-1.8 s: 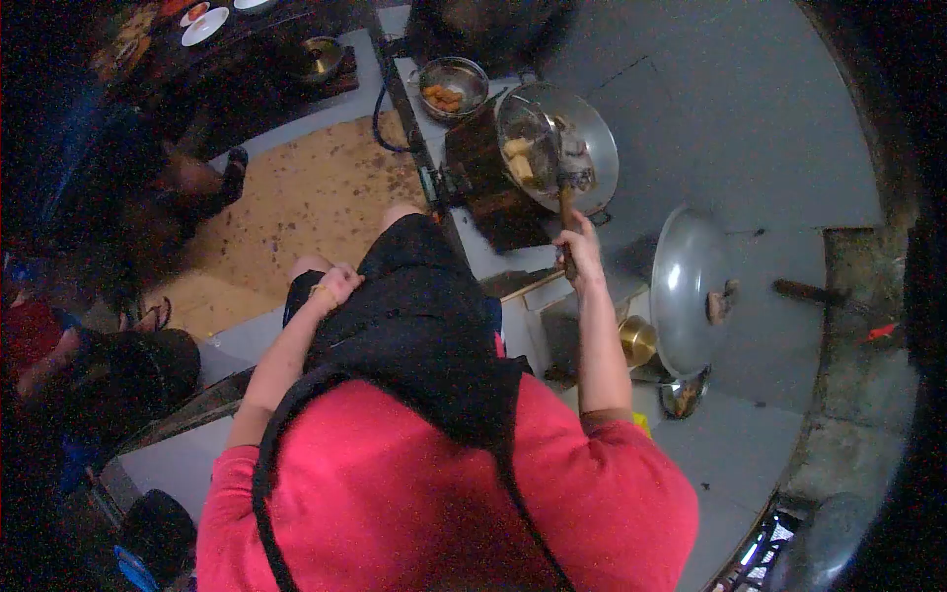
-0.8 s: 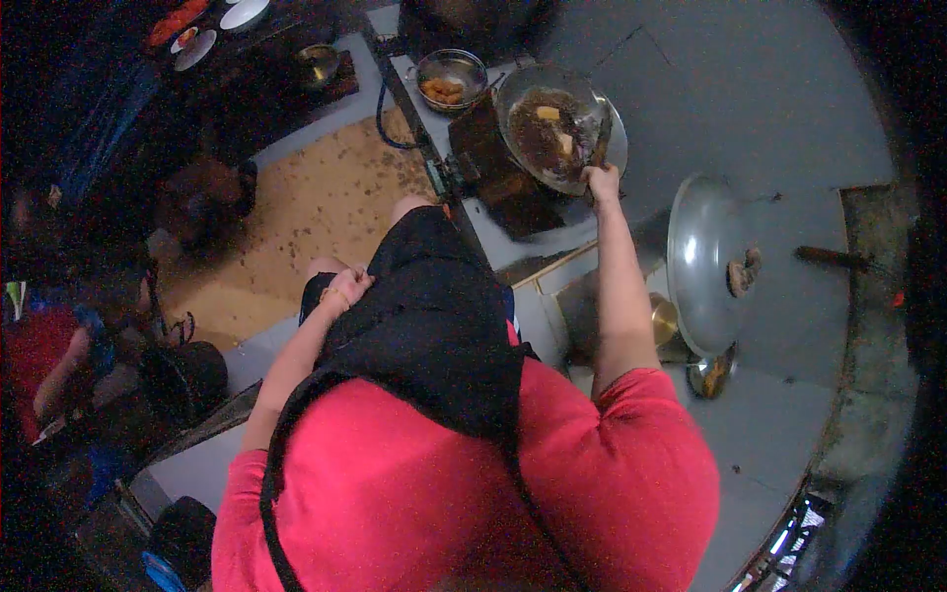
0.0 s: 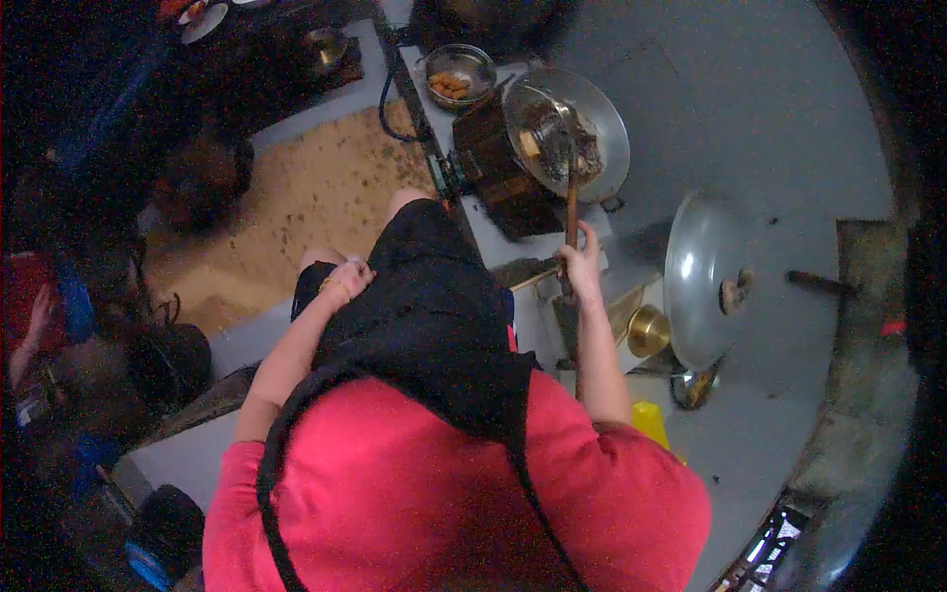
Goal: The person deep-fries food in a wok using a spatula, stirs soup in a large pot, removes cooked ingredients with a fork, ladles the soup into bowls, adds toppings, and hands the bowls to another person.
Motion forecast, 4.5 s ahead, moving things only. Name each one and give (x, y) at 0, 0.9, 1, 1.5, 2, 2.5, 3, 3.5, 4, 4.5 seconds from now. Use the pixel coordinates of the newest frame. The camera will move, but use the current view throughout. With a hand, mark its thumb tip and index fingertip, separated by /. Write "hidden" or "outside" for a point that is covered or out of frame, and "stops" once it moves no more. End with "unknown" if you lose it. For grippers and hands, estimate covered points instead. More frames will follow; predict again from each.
wire skimmer with wooden handle: (559, 160) (561, 163) (554, 161) (556, 152) (566, 142) (555, 151) (560, 149) (581, 150) (562, 153) (564, 157)
fried tofu piece: (528, 144) (534, 138) (525, 134) (518, 139) (527, 124) (516, 129) (519, 137) (529, 143) (517, 138) (516, 134)
fried tofu piece: hidden (543, 162) (536, 163) (528, 157) (538, 148) (528, 158) (533, 157) (540, 167) (528, 157) (525, 153)
right hand: (563, 243)/(580, 217) (562, 218)/(578, 200) (554, 225)/(569, 205) (561, 239)/(575, 212) (567, 192)/(581, 180) (564, 222)/(574, 200) (575, 235)/(586, 208) (594, 194)/(604, 188) (577, 217)/(587, 198) (583, 228)/(592, 202)

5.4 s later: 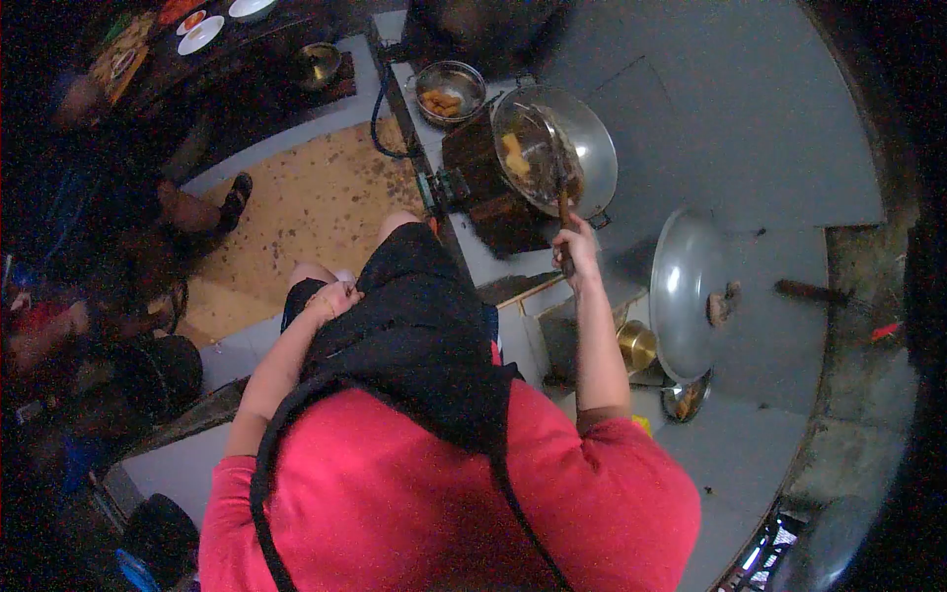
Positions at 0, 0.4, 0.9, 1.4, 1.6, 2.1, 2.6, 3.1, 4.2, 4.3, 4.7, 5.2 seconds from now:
fried tofu piece: (511, 144) (507, 148) (527, 151) (514, 153) (503, 154) (508, 167) (533, 163) (501, 159) (509, 167) (500, 161) (499, 158) (514, 165)
fried tofu piece: (516, 163) (519, 165) (523, 168) (527, 171) (516, 169) (524, 185) (534, 191) (510, 180) (513, 188) (509, 182) (511, 177) (543, 178)
right hand: (560, 233)/(571, 212) (558, 251)/(572, 220) (573, 217)/(587, 200) (563, 236)/(571, 216) (560, 244)/(570, 219) (562, 262)/(573, 231) (572, 225)/(586, 212) (562, 249)/(571, 228) (568, 241)/(576, 225) (566, 244)/(574, 225) (570, 260)/(580, 232) (577, 216)/(589, 203)

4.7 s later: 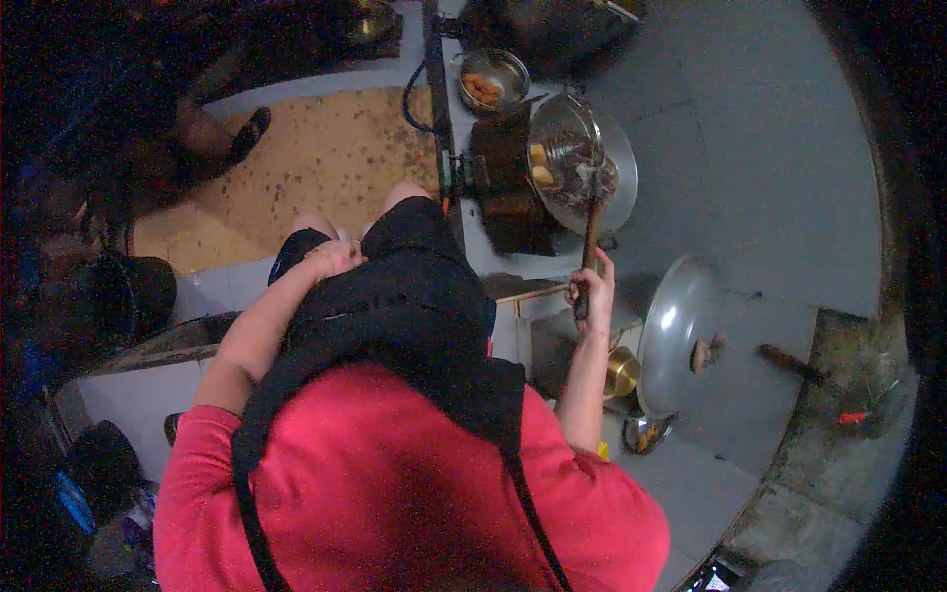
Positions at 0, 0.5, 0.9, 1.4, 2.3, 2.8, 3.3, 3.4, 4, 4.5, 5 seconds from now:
wire skimmer with wooden handle: (583, 181) (592, 177) (586, 182) (608, 183) (590, 192) (576, 184) (570, 211) (571, 201) (583, 207) (582, 204) (606, 176)
fried tofu piece: (537, 154) (546, 165) (552, 172) (558, 180) (553, 169) (534, 144) (544, 163) (546, 166) (558, 174) (553, 194) (563, 149)
fried tofu piece: (543, 176) (565, 186) (572, 188) (603, 190) (572, 192) (539, 169) (545, 194) (545, 198) (560, 221) (559, 230) (578, 177)
left hand: (365, 256)/(353, 256) (364, 259)/(353, 259) (362, 257)/(351, 256) (362, 255)/(351, 257) (360, 254)/(351, 254) (356, 262)/(347, 260) (344, 277)/(338, 273) (339, 283)/(335, 277) (349, 278)/(354, 266) (351, 278)/(344, 276) (366, 242)/(358, 242)
right hand: (581, 270)/(595, 246) (589, 230)/(603, 221) (585, 222)/(600, 214) (605, 219)/(618, 215) (588, 239)/(589, 243) (585, 243)/(587, 230) (587, 276)/(591, 258) (581, 255)/(586, 240) (588, 261)/(581, 264) (594, 267)/(601, 250) (603, 213)/(607, 211)

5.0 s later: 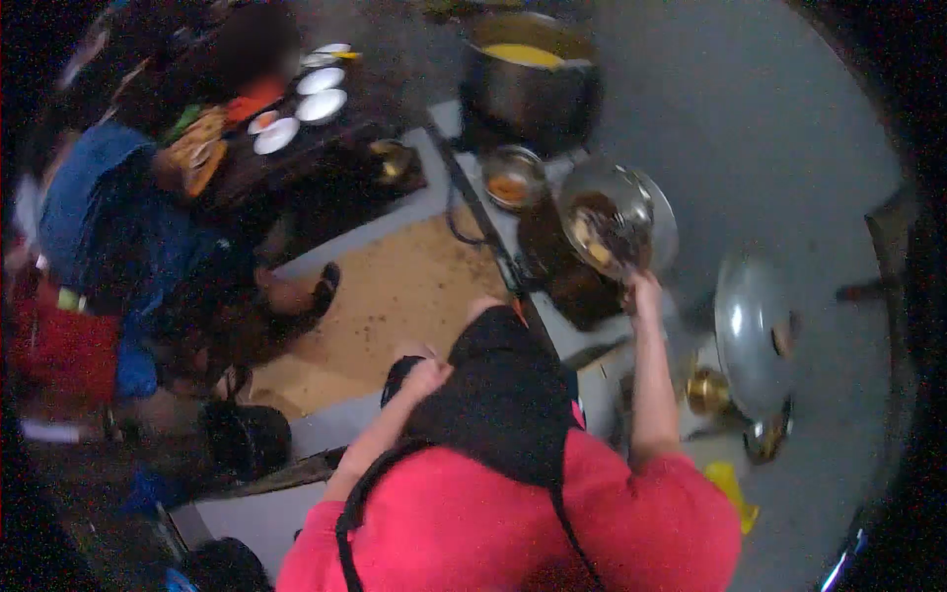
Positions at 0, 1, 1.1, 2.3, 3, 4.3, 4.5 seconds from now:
wire skimmer with wooden handle: (621, 240) (603, 245) (598, 243) (609, 237) (622, 196) (162, 44) (140, 67)
fried tofu piece: (582, 231) (568, 212) (568, 221) (582, 222) (593, 165) (162, 60) (140, 82)
fried tofu piece: (599, 252) (576, 235) (573, 246) (596, 244) (589, 179) (149, 60) (129, 80)
left hand: (449, 364)/(443, 365) (451, 365)/(443, 367) (446, 369)/(439, 371) (459, 365)/(451, 365) (358, 425)/(349, 432) (208, 332)/(215, 338) (210, 318)/(217, 323)
right hand: (632, 273)/(635, 269) (603, 309)/(606, 298) (593, 329)/(600, 313) (609, 296)/(615, 286) (636, 245)/(638, 254) (188, 39)/(190, 40) (160, 61)/(161, 61)

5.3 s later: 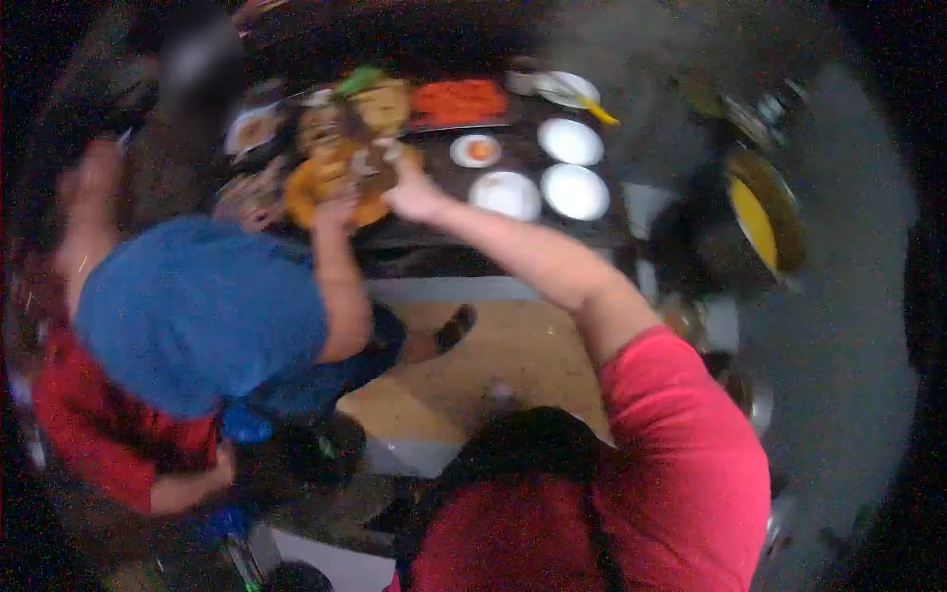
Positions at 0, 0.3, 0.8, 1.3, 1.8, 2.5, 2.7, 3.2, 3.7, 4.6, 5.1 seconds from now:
wire skimmer with wooden handle: (349, 121) (622, 147) (793, 397) (778, 418) (717, 412) stops
long metal ladle: hidden hidden hidden (711, 194) (711, 194) (711, 194) (705, 175) (775, 227) (760, 178) (787, 200) (789, 218)
left hand: (376, 416)/(378, 418) (397, 248)/(395, 250) (565, 365)/(560, 369) (652, 424)/(642, 422) (599, 313)/(591, 308) (707, 78)/(708, 74) (752, 14)/(754, 9) (737, 3)/outside (724, 1)/outside (731, 7)/(741, 2) unknown
right hand: (377, 187)/(378, 149) (649, 304)/(650, 250) (758, 462)/(772, 449) (747, 453)/(757, 452) (724, 408)/(724, 411) (746, 133)/(751, 132) (753, 132)/(757, 133) (814, 147)/(813, 151) (797, 115)/(797, 118) (815, 129)/(814, 134) unknown

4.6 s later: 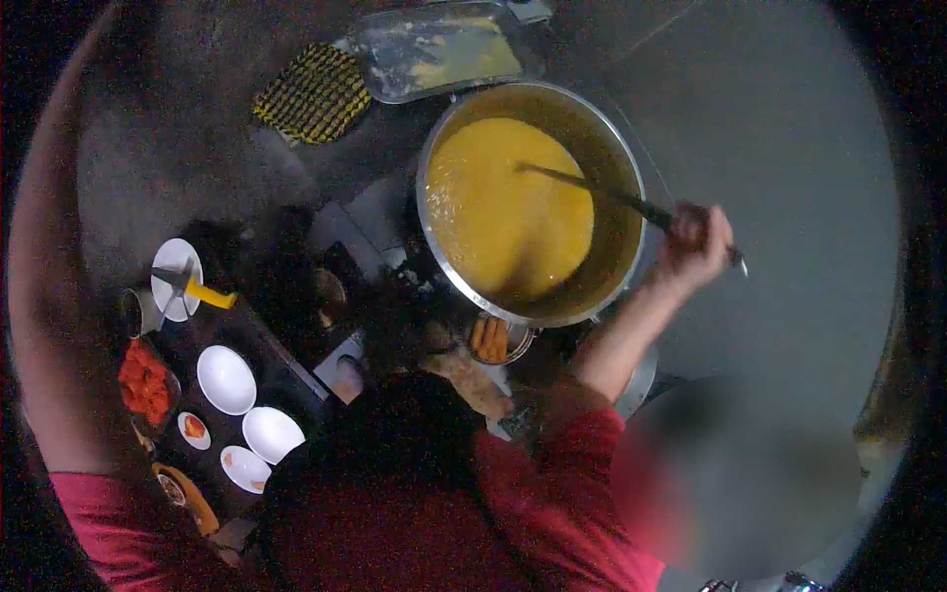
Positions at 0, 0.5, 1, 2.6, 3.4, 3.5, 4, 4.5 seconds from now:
long metal ladle: (614, 195) (622, 239) (627, 283) (444, 214) (517, 206) (524, 221) (538, 241) (543, 260)

